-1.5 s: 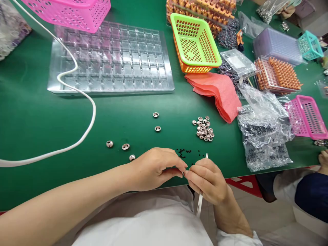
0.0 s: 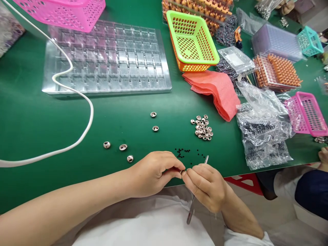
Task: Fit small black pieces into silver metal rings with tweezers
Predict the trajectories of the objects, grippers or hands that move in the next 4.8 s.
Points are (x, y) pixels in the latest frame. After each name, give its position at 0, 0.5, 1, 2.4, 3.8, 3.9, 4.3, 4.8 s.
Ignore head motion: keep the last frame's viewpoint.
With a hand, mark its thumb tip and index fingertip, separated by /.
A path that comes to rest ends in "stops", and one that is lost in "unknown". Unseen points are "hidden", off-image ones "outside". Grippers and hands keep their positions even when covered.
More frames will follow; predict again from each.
metal tweezers: (196, 193) (195, 193) (197, 191) (237, 180) (221, 161) (219, 161) (216, 160) (214, 167)
silver metal ring: (183, 172) (183, 172) (183, 171) hidden hidden hidden (148, 138) (148, 138)
left hand: (181, 171)/(185, 174) (180, 171)/(184, 174) (180, 171)/(184, 173) (162, 127)/(164, 122) (175, 150)/(176, 150) (175, 150)/(176, 151) (178, 151)/(176, 152) (178, 155)/(180, 151)
right hand: (195, 188)/(180, 182) (190, 185)/(179, 179) (190, 181)/(182, 177) (222, 163)/(224, 170) (231, 164)/(213, 156) (221, 158)/(209, 156) (205, 156)/(208, 155) (200, 163)/(204, 160)

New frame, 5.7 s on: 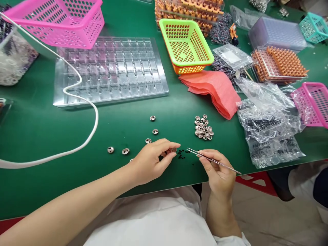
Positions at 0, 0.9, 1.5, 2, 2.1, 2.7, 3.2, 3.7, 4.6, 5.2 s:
metal tweezers: (214, 161) (212, 160) (212, 162) (215, 170) (211, 170) (207, 171) (204, 177) (204, 178) (223, 181) (215, 192)
silver metal ring: (173, 150) (172, 148) (173, 149) (177, 154) (178, 154) (178, 155) (177, 155) (178, 155) (179, 157) (181, 162)
left hand: (174, 153)/(181, 148) (170, 150)/(180, 144) (172, 151)/(178, 144) (175, 154)/(180, 155) (175, 155)/(180, 156) (176, 156)/(181, 157) (175, 156)/(179, 156) (175, 157)/(179, 156) (176, 157)/(182, 156) (178, 162)/(184, 162)
right hand: (201, 159)/(203, 155) (199, 158)/(203, 156) (198, 159)/(201, 158) (198, 164)/(204, 166) (196, 165)/(201, 166) (192, 165)/(195, 166) (189, 169)/(191, 168) (189, 169)/(191, 169) (212, 173)/(206, 166) (201, 171)/(195, 164)

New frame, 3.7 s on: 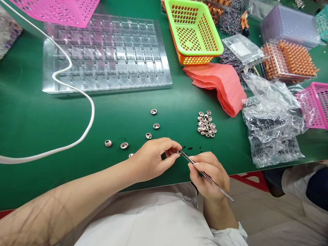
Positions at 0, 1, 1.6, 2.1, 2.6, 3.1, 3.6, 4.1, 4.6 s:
metal tweezers: (207, 176) (228, 181) (219, 192) (216, 192) (201, 188) (198, 189) (200, 190) (198, 192) (197, 193)
silver metal ring: (179, 152) (181, 154) (183, 159) (183, 161) (185, 167) stops
left hand: (177, 153)/(181, 153) (178, 153)/(184, 153) (180, 159)/(186, 159) (181, 160)/(186, 161) (181, 165)/(188, 168) (181, 165)/(187, 169) stops
right hand: (190, 166)/(194, 167) (216, 173)/(211, 166) (203, 170)/(198, 162) (195, 168)/(195, 167) (189, 172)/(184, 173) (188, 174)/(182, 171) (189, 175)/(184, 172) (189, 179)/(183, 176) (190, 178)/(181, 175)

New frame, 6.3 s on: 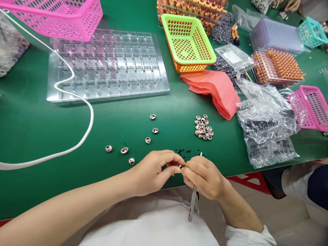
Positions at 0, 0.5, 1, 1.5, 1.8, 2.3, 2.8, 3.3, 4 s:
metal tweezers: (195, 189) (216, 195) (200, 190) (213, 187) (247, 177) (245, 172) (246, 172) (220, 160) (215, 164)
silver metal ring: (182, 167) (182, 167) (184, 169) (166, 157) (156, 151) (141, 140) stops
silver metal ring: hidden hidden hidden hidden hidden (197, 131) (188, 139) (176, 150) (174, 149)
left hand: (178, 167)/(184, 170) (183, 169)/(185, 168) (181, 169)/(186, 171) (149, 137)/(148, 135) (158, 133)/(158, 129) (195, 134)/(194, 133) (186, 141)/(186, 143) (175, 151)/(174, 155) (174, 151)/(175, 149)
right hand: (186, 175)/(180, 174) (195, 171)/(196, 170) (190, 176)/(183, 174) (202, 168)/(201, 166) (235, 165)/(228, 162) (238, 162)/(226, 161) (244, 165)/(229, 159) (218, 158)/(208, 157) (202, 161)/(202, 159)

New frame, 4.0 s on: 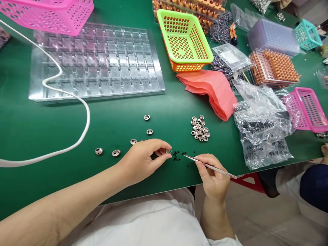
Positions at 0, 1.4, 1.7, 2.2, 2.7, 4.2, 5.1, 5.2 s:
metal tweezers: (210, 167) (211, 167) (214, 172) (207, 175) (207, 176) (203, 177) stops
silver metal ring: (169, 151) (170, 152) (171, 156) (172, 156) stops
left hand: (169, 153)/(170, 151) (168, 154)/(172, 152) (168, 157)/(176, 155) (171, 159)/(178, 155) (170, 159)/(174, 159) stops
right hand: (198, 163)/(198, 161) (197, 162)/(197, 161) (200, 165)/(202, 165) (193, 169)/(195, 169) (192, 169)/(194, 169) (188, 170)/(187, 169) stops

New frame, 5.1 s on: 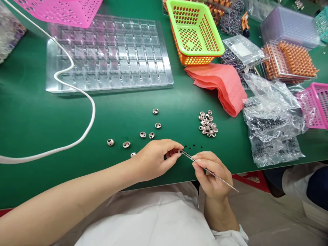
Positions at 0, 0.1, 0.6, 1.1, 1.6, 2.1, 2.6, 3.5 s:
metal tweezers: (211, 172) (211, 172) (209, 172) (221, 185) (199, 184) (198, 186) (197, 188) (209, 182)
silver metal ring: (181, 152) (181, 152) (181, 152) (183, 155) (185, 164) (185, 165) (186, 167) (185, 162)
left hand: (178, 153)/(183, 153) (178, 154)/(183, 153) (179, 153)/(184, 153) (180, 155)/(187, 155) (180, 163)/(189, 163) (181, 164)/(190, 166) (182, 166)/(190, 168) (182, 161)/(190, 164)
right hand: (195, 165)/(196, 163) (195, 165)/(196, 163) (194, 164)/(194, 163) (208, 169)/(202, 161) (191, 173)/(184, 167) (194, 176)/(183, 171) (195, 179)/(182, 174) (193, 168)/(191, 167)

